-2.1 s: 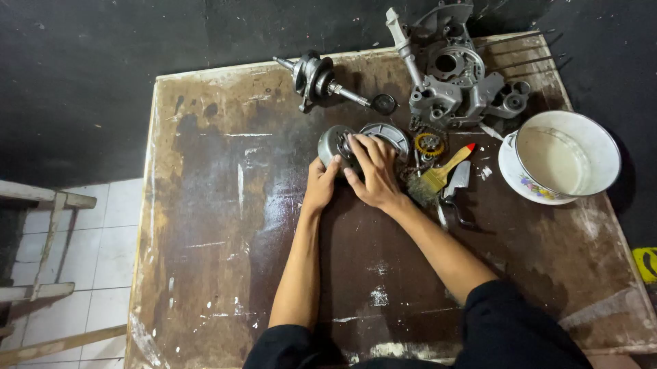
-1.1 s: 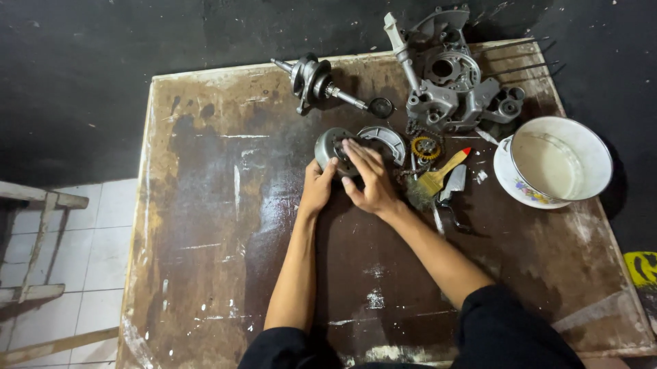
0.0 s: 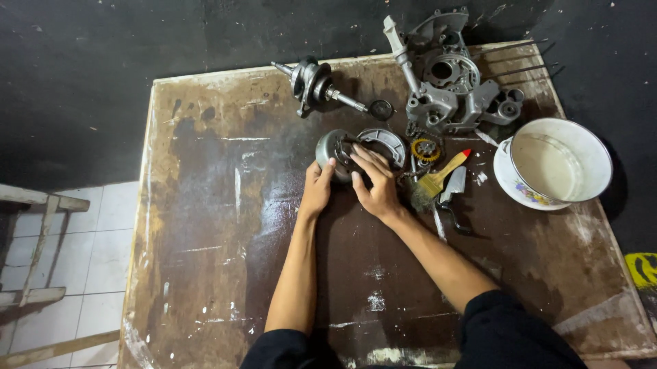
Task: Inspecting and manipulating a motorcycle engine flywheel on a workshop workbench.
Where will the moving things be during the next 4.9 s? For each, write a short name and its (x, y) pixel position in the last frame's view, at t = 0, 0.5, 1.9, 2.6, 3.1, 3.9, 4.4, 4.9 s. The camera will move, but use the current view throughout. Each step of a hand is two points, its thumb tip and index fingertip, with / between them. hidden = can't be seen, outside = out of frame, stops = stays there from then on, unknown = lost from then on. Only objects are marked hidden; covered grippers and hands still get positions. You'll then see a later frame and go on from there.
right hand: (355, 172)/(354, 152) (364, 160)/(362, 147) (353, 175)/(352, 152) (355, 169)/(355, 147) stops

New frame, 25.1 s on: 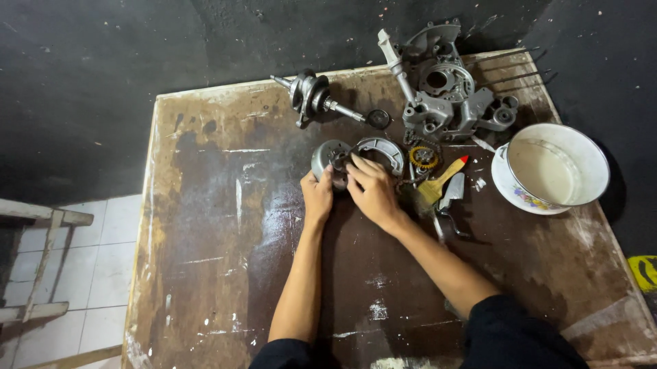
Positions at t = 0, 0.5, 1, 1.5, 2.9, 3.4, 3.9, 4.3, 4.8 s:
left hand: (329, 166)/(335, 169) (333, 170)/(337, 173) (322, 165)/(331, 184) (330, 167)/(336, 179) (327, 169)/(335, 179) (330, 168)/(336, 177) (329, 169)/(335, 180) (327, 172)/(334, 188) (329, 171)/(336, 180)
right hand: (351, 176)/(348, 163) (345, 190)/(348, 178) (344, 188)/(353, 164) (344, 193)/(347, 175) (341, 197)/(342, 176) (344, 193)/(352, 163) (343, 198)/(343, 177) (340, 202)/(345, 174) (344, 195)/(351, 168)

